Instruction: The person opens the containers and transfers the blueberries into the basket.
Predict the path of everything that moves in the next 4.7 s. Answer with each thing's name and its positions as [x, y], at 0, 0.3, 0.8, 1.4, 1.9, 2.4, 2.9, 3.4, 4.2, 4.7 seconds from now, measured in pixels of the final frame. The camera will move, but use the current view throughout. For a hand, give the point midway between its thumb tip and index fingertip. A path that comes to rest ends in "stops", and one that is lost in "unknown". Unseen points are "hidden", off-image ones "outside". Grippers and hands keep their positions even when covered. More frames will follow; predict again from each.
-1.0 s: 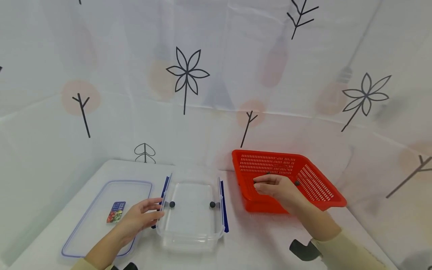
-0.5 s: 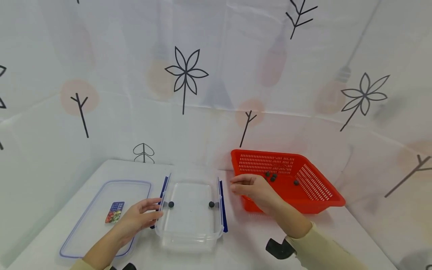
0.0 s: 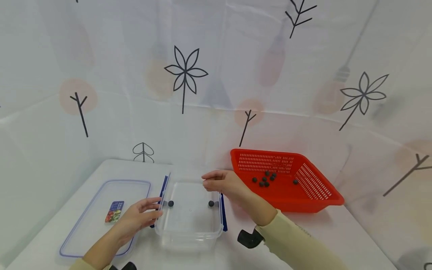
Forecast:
dark blueberry: [171, 203] [171, 203] [171, 203] [170, 203] [167, 199] [170, 201] [210, 209] [264, 187] [292, 157] [288, 171]
right hand: [208, 182] [194, 179] [181, 184] [177, 203] [175, 201] [177, 203] [216, 211] [270, 188] [297, 158] unknown

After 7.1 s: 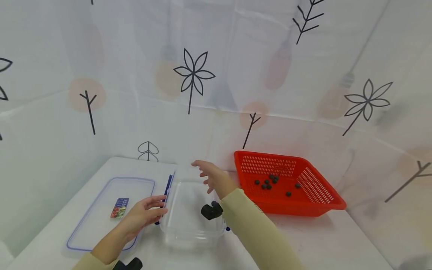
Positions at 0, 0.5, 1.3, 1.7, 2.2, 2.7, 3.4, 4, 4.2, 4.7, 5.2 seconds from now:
dark blueberry: [214, 203] [214, 203] [179, 207] [171, 215] [174, 201] [187, 201] [244, 206] [288, 171] [292, 162] [292, 165] [279, 183]

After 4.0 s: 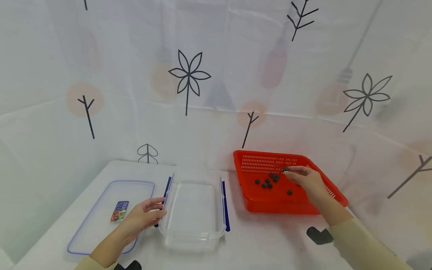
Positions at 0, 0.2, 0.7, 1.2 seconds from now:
dark blueberry: [286, 170] [290, 160] [291, 163] [279, 182]
right hand: [293, 170] [298, 162] [299, 164] unknown

